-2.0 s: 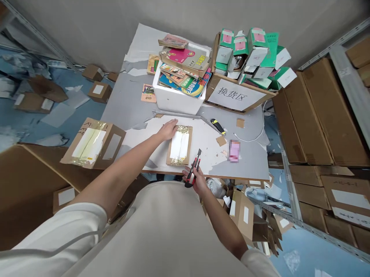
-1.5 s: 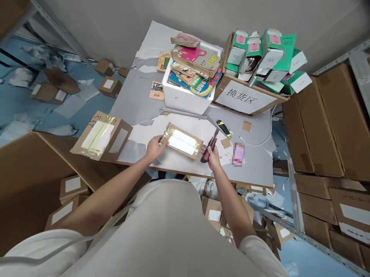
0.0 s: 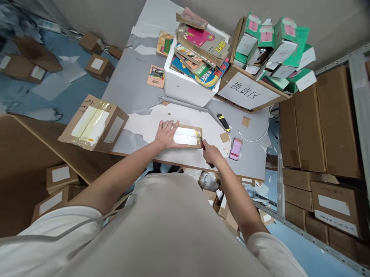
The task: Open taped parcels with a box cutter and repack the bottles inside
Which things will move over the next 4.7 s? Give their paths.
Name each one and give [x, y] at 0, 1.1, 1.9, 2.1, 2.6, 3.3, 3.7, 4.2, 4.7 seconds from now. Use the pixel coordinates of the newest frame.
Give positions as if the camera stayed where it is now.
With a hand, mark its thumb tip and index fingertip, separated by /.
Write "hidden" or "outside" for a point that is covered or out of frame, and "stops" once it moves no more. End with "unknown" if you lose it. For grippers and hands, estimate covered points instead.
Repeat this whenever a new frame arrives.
small taped cardboard parcel: [186, 137] [182, 135] [182, 131] [182, 131] [183, 131] [183, 131] [177, 107] stops
white foam wrapping sheet: hidden hidden [177, 129] [177, 129] [184, 161] [137, 154] stops
green and white product box: hidden hidden hidden [189, 133] [189, 133] [177, 130] [201, 103] [191, 151] [188, 150]
left hand: [183, 145]/[178, 121] [177, 155]/[181, 141] [168, 148]/[173, 119] [164, 146]/[171, 118] [173, 151]/[172, 121] [173, 151]/[166, 121] [171, 127]/[164, 99] [188, 162]/[197, 126] [165, 137]/[166, 127]
right hand: [205, 154]/[204, 142] [203, 142]/[208, 133] [191, 134]/[188, 124] [193, 147]/[189, 143] [193, 157]/[187, 149] [174, 140]/[172, 128] [197, 120]/[209, 101] [183, 154]/[186, 134] [198, 150]/[212, 134]

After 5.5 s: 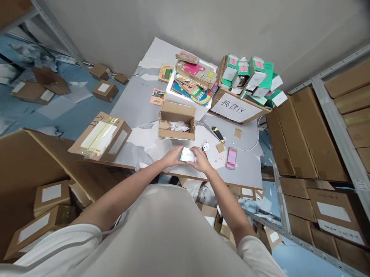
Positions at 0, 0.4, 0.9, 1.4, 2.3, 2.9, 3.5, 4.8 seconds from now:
green and white product box: [187, 155] [188, 156] [187, 156] [189, 155] [188, 157] [187, 157] [187, 159] [193, 172]
pink bottle: hidden hidden hidden hidden [190, 156] [187, 155] [186, 156] [190, 141]
left hand: [186, 165]/[186, 149] [186, 166]/[186, 150] [186, 165]/[186, 150] [185, 165]/[188, 145] [190, 166]/[189, 151] [187, 165]/[187, 147] [187, 161]/[188, 154] [182, 152]/[185, 145]
right hand: [187, 162]/[188, 150] [188, 163]/[189, 150] [188, 162]/[190, 151] [193, 165]/[189, 161] [190, 164]/[188, 151] [184, 157]/[190, 153] [186, 162]/[189, 152] [200, 125]/[203, 122]

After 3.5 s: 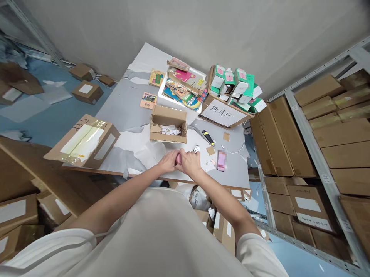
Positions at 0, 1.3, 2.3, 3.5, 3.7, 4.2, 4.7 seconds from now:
green and white product box: [180, 162] [187, 173] [187, 173] [186, 161] [183, 157] [185, 158] [184, 153]
pink bottle: [179, 158] [183, 143] [187, 146] [187, 154] [183, 155] hidden hidden
left hand: [180, 164]/[181, 157] [176, 154]/[178, 147] [166, 145]/[180, 156] [182, 149]/[182, 147] [181, 147]/[177, 145] [176, 164]/[184, 154] [182, 161]/[182, 152]
right hand: [179, 164]/[181, 155] [194, 128]/[196, 125] [203, 150]/[201, 130] [189, 160]/[184, 152] [183, 165]/[180, 151] [195, 166]/[186, 153] [184, 155]/[185, 146]

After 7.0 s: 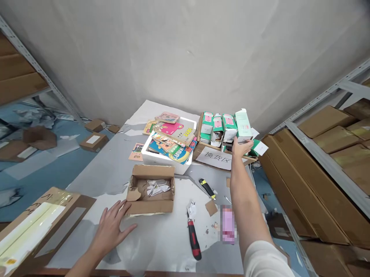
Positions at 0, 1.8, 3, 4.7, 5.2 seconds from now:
small taped cardboard parcel: [151, 190] outside hidden hidden hidden
red and black box cutter: [194, 238] hidden [197, 241] [155, 258] [155, 258]
white foam wrapping sheet: [116, 242] outside hidden hidden hidden
large yellow-taped cardboard parcel: [38, 231] [38, 231] [38, 231] [64, 220] [41, 222]
left hand: [134, 224]/[133, 203] outside/[194, 252] [130, 253]/[126, 242] unknown

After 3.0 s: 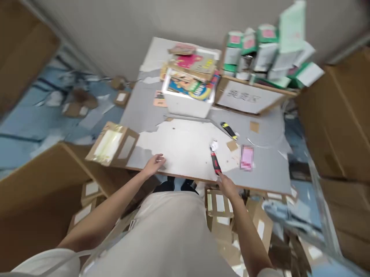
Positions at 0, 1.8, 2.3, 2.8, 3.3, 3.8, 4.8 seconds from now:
red and black box cutter: [216, 162] [185, 165] [185, 165] hidden hidden hidden hidden
large yellow-taped cardboard parcel: [113, 145] [120, 143] [107, 142] [109, 148] stops
taped parcel with white label: hidden [85, 189] [85, 189] [78, 198] [103, 192] [96, 192] [68, 189]
right hand: [218, 181]/[217, 172] [114, 131]/[122, 125] [86, 131]/[92, 112] [88, 199]/[85, 193] [105, 189]/[107, 186] [105, 185]/[113, 179] [80, 185]/[85, 173]

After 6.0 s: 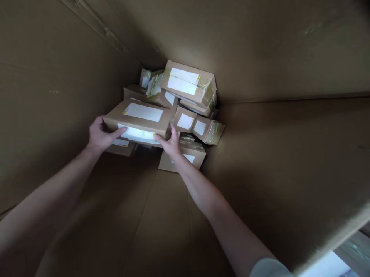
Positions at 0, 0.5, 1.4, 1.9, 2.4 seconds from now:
taped parcel with two white labels: [140, 121] [188, 129] [180, 114] [199, 69] [185, 67]
left hand: [128, 129]/[115, 120] [172, 130]/[170, 126] [150, 101]/[144, 93] [181, 66]/[161, 46] [170, 69]/[148, 54]
right hand: [156, 138]/[171, 124] [202, 125]/[207, 122] [205, 142]/[228, 122] [212, 103]/[237, 79] [209, 104]/[220, 87]

